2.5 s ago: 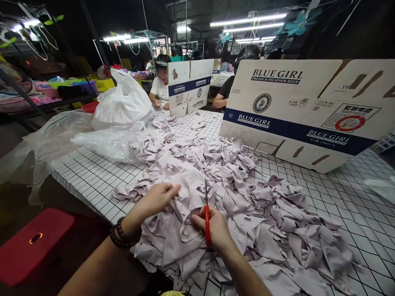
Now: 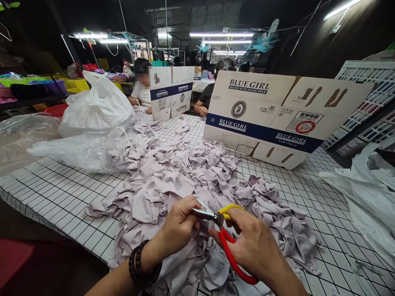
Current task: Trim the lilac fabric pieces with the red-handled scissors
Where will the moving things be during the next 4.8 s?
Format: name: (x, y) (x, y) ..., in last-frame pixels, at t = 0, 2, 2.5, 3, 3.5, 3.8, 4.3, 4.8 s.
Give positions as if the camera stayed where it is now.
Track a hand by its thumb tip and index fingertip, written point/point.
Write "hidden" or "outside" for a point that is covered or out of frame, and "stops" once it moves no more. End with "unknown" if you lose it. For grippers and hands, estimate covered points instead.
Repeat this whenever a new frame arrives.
red and yellow handled scissors: (220, 220) hidden hidden hidden (224, 202) (224, 213) (219, 216) (222, 216)
lilac fabric piece: (201, 234) (176, 167) (182, 119) hidden hidden hidden hidden hidden
lilac fabric piece: hidden hidden (188, 164) (192, 165) (201, 184) (205, 184) (191, 199) (184, 202)
left hand: (200, 213)/(203, 224) (178, 156)/(179, 159) (195, 149)/(193, 148) (193, 158)/(192, 163) (207, 192)/(200, 197) (204, 192)/(201, 196) (197, 217)/(201, 233) (196, 218)/(199, 225)

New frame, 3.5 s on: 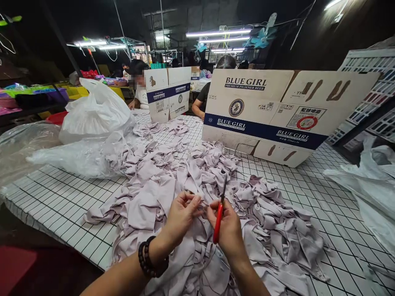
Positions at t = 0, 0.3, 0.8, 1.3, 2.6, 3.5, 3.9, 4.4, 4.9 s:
red and yellow handled scissors: (221, 206) (219, 218) (215, 222) (218, 221) (203, 220) (200, 222) (199, 223) (199, 224) (216, 190)
lilac fabric piece: (196, 187) (200, 188) (185, 204) (178, 207) (180, 196) (179, 198) (179, 198) (179, 198) (176, 197)
left hand: (202, 196)/(196, 201) (198, 197)/(195, 201) (191, 223)/(197, 239) (189, 224)/(194, 231) (183, 213)/(187, 225) (182, 216)/(183, 230) (182, 216)/(182, 231) (183, 214)/(186, 227) (179, 214)/(182, 228)
right hand: (203, 205)/(211, 207) (202, 223)/(211, 218) (202, 231)/(193, 237) (199, 224)/(200, 215) (196, 235)/(208, 231) (196, 232)/(207, 232) (195, 233)/(211, 236) (195, 231)/(214, 237) (201, 197)/(207, 199)

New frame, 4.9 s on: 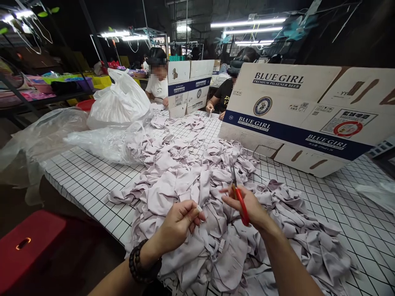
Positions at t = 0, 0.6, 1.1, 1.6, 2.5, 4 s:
red and yellow handled scissors: (236, 189) (234, 155) (229, 207) (233, 232) (227, 199) (223, 218)
lilac fabric piece: (197, 191) (200, 175) (180, 186) (186, 191) (183, 190) (179, 194)
left hand: (202, 207)/(202, 221) (177, 185)/(181, 195) (163, 200)/(162, 194) (213, 206)/(222, 217) (206, 204)/(209, 214) (207, 209)/(204, 223)
right hand: (221, 195)/(226, 197) (222, 157)/(223, 157) (217, 208)/(222, 207) (235, 223)/(230, 220) (210, 196)/(214, 196) (219, 227)/(232, 229)

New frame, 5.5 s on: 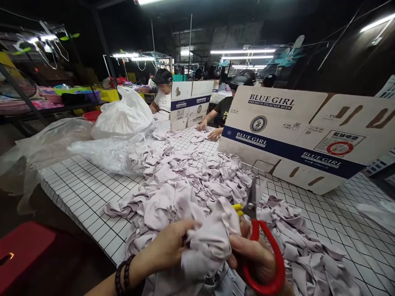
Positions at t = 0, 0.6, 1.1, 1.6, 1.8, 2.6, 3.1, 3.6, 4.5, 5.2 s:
red and yellow handled scissors: (252, 217) (253, 220) (253, 221) (218, 217) (211, 218) (248, 262) (226, 224) (233, 240) (225, 241) (239, 222)
lilac fabric piece: (210, 238) (208, 120) hidden hidden hidden hidden hidden hidden hidden hidden
lilac fabric piece: hidden hidden (203, 185) (192, 208) (192, 210) (201, 211) (200, 204) (200, 201) (198, 200) (200, 203)
left hand: (198, 253)/(202, 234) (207, 118)/(201, 112) (197, 183)/(201, 182) (183, 245)/(188, 246) (203, 256)/(207, 263) (212, 232)/(216, 242) (202, 227)/(204, 240) (209, 223)/(209, 239) (209, 228)/(210, 245) (205, 227)/(206, 243)

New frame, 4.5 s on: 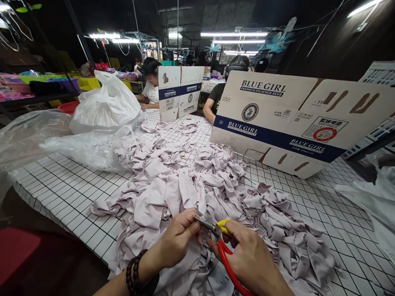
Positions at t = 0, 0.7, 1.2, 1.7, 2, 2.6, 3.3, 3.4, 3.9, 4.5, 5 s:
red and yellow handled scissors: (218, 231) (232, 212) (198, 177) (277, 151) (328, 169) (233, 253) (206, 224) (200, 221) (200, 212) (204, 221) (203, 222)
lilac fabric piece: (190, 193) (192, 196) (184, 198) (183, 181) (163, 197) (178, 199) (175, 200) (171, 198) (169, 194) (173, 195) (171, 196)
left hand: (202, 221)/(203, 237) (197, 221)/(198, 236) (175, 225)/(180, 241) (144, 188)/(142, 203) (142, 110)/(131, 134) (208, 227)/(213, 254) (200, 233)/(204, 236) (195, 229)/(200, 236) (185, 209)/(191, 220) (191, 214)/(192, 228) (192, 215)/(190, 231)
right hand: (211, 239)/(226, 245) (216, 217)/(228, 225) (195, 180)/(201, 181) (248, 161)/(253, 160) (277, 187)/(274, 183) (213, 248)/(215, 248) (195, 231)/(197, 220) (187, 224)/(188, 215) (185, 214)/(186, 216) (199, 231)/(209, 229) (198, 230)/(210, 233)

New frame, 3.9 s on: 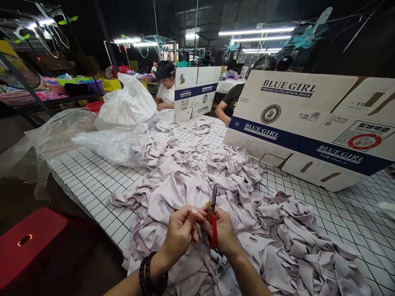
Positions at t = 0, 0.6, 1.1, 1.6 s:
red and yellow handled scissors: (212, 215) (216, 225) (216, 226) (216, 228)
left hand: (198, 210)/(203, 222) (203, 215)/(204, 230) (205, 217)/(202, 232) (204, 217)/(204, 229)
right hand: (197, 215)/(198, 217) (211, 234)/(221, 234) (210, 233)/(222, 238) (211, 232)/(225, 242)

